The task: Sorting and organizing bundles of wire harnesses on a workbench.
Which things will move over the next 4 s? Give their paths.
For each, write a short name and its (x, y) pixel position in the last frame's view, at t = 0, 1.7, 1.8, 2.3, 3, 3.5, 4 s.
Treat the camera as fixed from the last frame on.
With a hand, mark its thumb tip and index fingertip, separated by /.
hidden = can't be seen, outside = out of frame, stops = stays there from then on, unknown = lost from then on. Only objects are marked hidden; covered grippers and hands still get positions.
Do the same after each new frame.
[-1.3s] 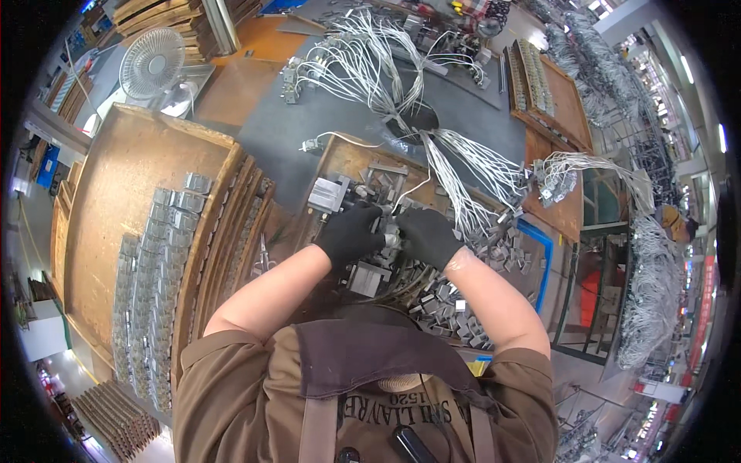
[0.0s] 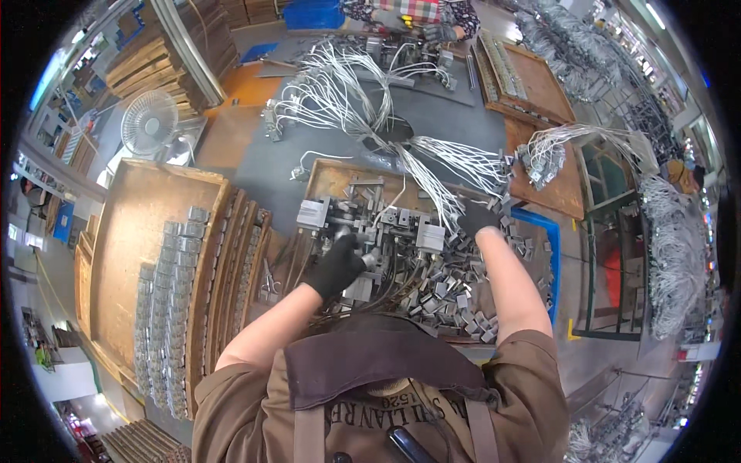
metal component with white wire: (373, 235) (373, 235) (373, 235) (390, 213) (307, 167) stops
small metal housing block: hidden (174, 162) (204, 154) (284, 189) (364, 224) (361, 225) hidden
left hand: (372, 258)/(365, 237) (172, 166)/(179, 152) (202, 166)/(208, 152) (382, 230)/(383, 213) (366, 238)/(359, 214) (364, 235)/(359, 211) (361, 231)/(364, 225)
right hand: (459, 211)/(459, 199) (399, 248)/(403, 230) (401, 244)/(405, 226) (433, 253)/(426, 241) (385, 226)/(363, 201) (382, 220)/(360, 200) (382, 226)/(379, 202)

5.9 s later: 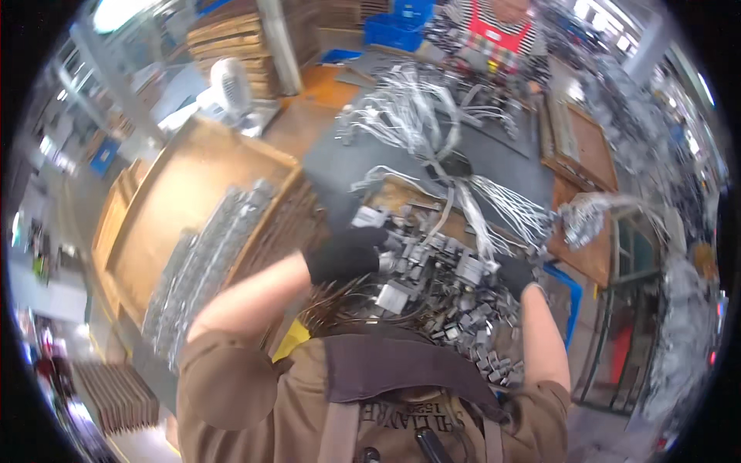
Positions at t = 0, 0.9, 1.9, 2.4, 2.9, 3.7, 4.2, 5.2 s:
metal component with white wire: (418, 252) hidden (437, 252) (409, 215) (381, 181) stops
small metal housing block: hidden (189, 239) hidden hidden hidden (414, 245) (416, 251) hidden
left hand: (389, 264)/(392, 248) (182, 238)/(186, 238) (430, 257)/(434, 250) (401, 210)/(397, 190) (418, 262)/(422, 235) (414, 258)/(417, 234) (415, 261)/(417, 239) (421, 255)/(421, 254)
right hand: (498, 271)/(492, 263) (402, 252)/(408, 227) (498, 292)/(494, 287) (447, 233)/(436, 221) (439, 253)/(425, 224) (428, 253)/(419, 219) (435, 253)/(419, 226) (424, 270)/(429, 252)

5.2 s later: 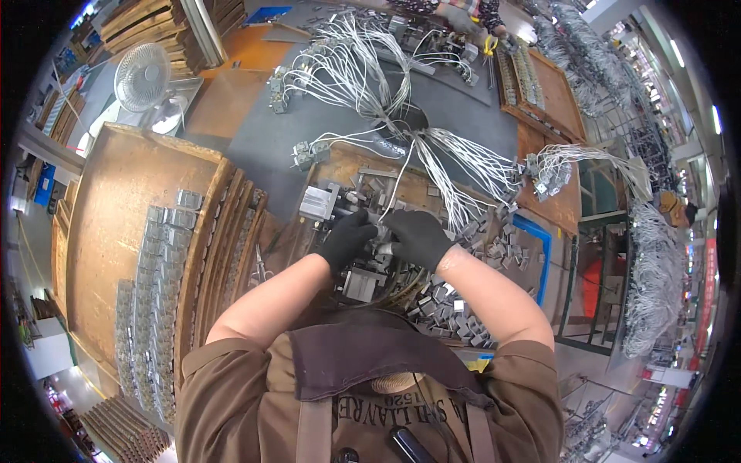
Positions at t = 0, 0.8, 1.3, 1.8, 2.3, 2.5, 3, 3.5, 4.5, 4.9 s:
metal component with white wire: (381, 233) (382, 225) (378, 236) (378, 236) (378, 236) (378, 236) (378, 236) (378, 236) (398, 218) (288, 125)
left hand: (378, 231)/(378, 228) (374, 232)/(370, 208) (380, 266)/(373, 250) (364, 268)/(359, 256) (347, 268)/(345, 259) (355, 278)/(351, 263) (144, 264)/(138, 240) (126, 291)/(130, 284) (388, 241)/(391, 222) (344, 189)/(334, 169)
right hand: (384, 249)/(387, 227) (389, 234)/(391, 221) (449, 217)/(453, 202) (473, 215)/(470, 193) (456, 236)/(458, 214) (442, 243)/(443, 222) (478, 203)/(474, 185) (399, 133)/(394, 130) (452, 249)/(452, 238) (395, 205)/(377, 187)

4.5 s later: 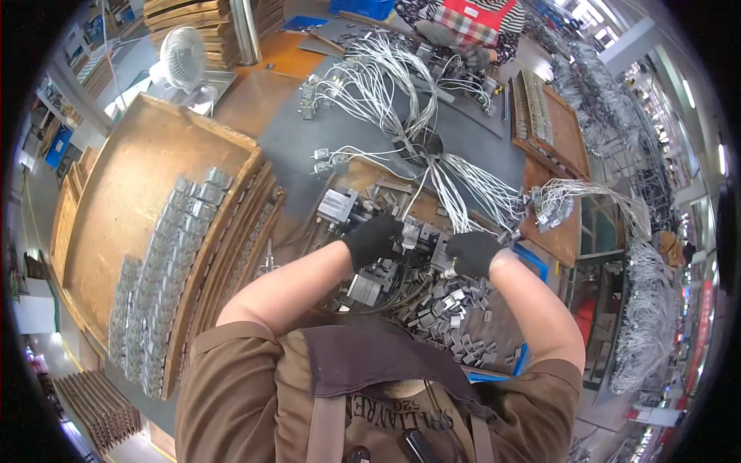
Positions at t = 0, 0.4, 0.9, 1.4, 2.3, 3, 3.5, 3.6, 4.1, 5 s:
metal component with white wire: (409, 231) (317, 130) stops
metal component with white wire: hidden hidden (396, 232) (393, 226) (388, 236) (389, 237) (387, 245) (387, 245) (398, 240) (411, 232)
small metal housing block: hidden hidden hidden hidden hidden hidden hidden hidden (140, 256) (280, 223)
left hand: (397, 251)/(401, 234) (363, 196)/(356, 177) (389, 245)/(388, 218) (385, 231)/(389, 215) (383, 251)/(383, 228) (381, 242)/(371, 221) (261, 239)/(255, 215) (155, 224)/(152, 191) (129, 263)/(136, 252) (402, 250)/(402, 240)
right hand: (456, 265)/(457, 255) (409, 216)/(394, 197) (409, 237)/(392, 207) (405, 225)/(382, 199) (398, 252)/(391, 236) (401, 244)/(409, 233) (488, 206)/(478, 203) (474, 183)/(462, 183) (397, 205)/(394, 199) (454, 265)/(453, 253)

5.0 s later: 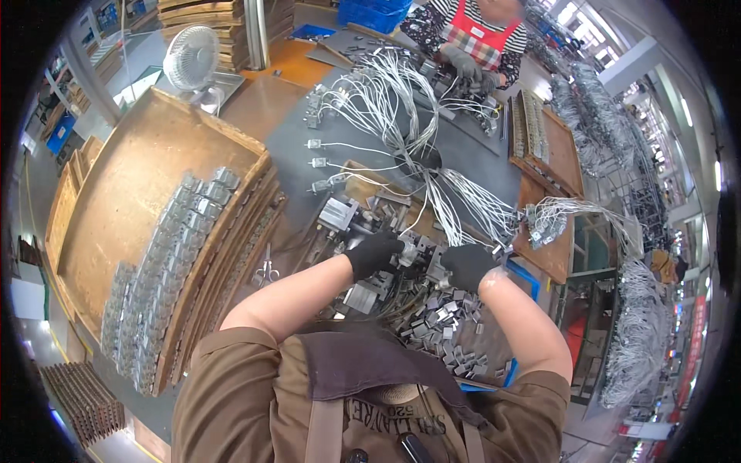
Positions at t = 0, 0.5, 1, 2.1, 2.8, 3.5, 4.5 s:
metal component with white wire: (409, 244) (346, 188) (346, 188) (346, 188) (346, 188) (346, 188) hidden
small metal housing block: (284, 225) (373, 216) (385, 243) hidden hidden hidden hidden
left hand: (399, 260)/(399, 251) (368, 226)/(370, 205) (387, 259)/(384, 232) (386, 241)/(386, 238) (381, 258)/(385, 236) (382, 254)/(374, 235) (123, 269)/(127, 263)
right hand: (449, 278)/(448, 266) (405, 233)/(395, 211) (406, 253)/(394, 221) (404, 247)/(408, 223) (393, 259)/(392, 249) (451, 249)/(456, 240) (425, 186)/(429, 186)

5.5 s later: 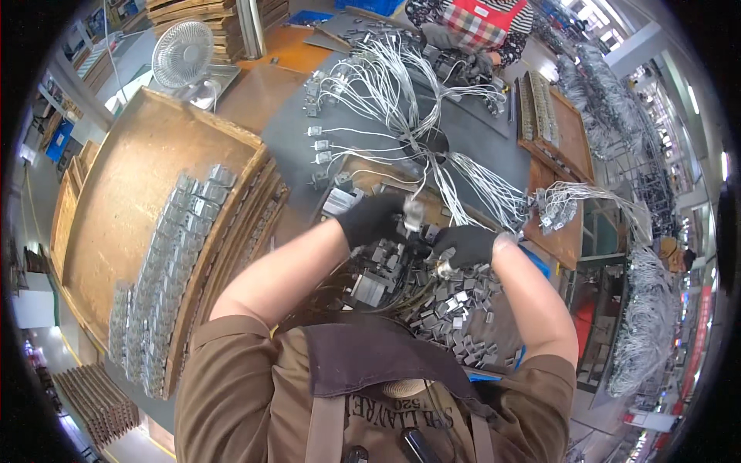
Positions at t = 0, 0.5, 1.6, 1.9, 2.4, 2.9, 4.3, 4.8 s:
metal component with white wire: (413, 212) (347, 178) (347, 178) (347, 178) (347, 178) (347, 178) (347, 178) hidden
small metal housing block: (296, 241) (384, 228) hidden hidden hidden hidden hidden hidden
left hand: (409, 206)/(413, 210) (386, 242)/(386, 213) (385, 232)/(390, 229) (398, 251)/(393, 235) (391, 246)/(390, 224) (386, 242)/(380, 225) (363, 289)/(362, 269) (274, 231)/(270, 202)
right hand: (443, 271)/(432, 257) (414, 238)/(399, 206) (416, 228)/(418, 201) (412, 257)/(401, 236) (404, 247)/(401, 236) (421, 230)/(425, 221) (486, 222)/(481, 223) (510, 210)/(513, 206)

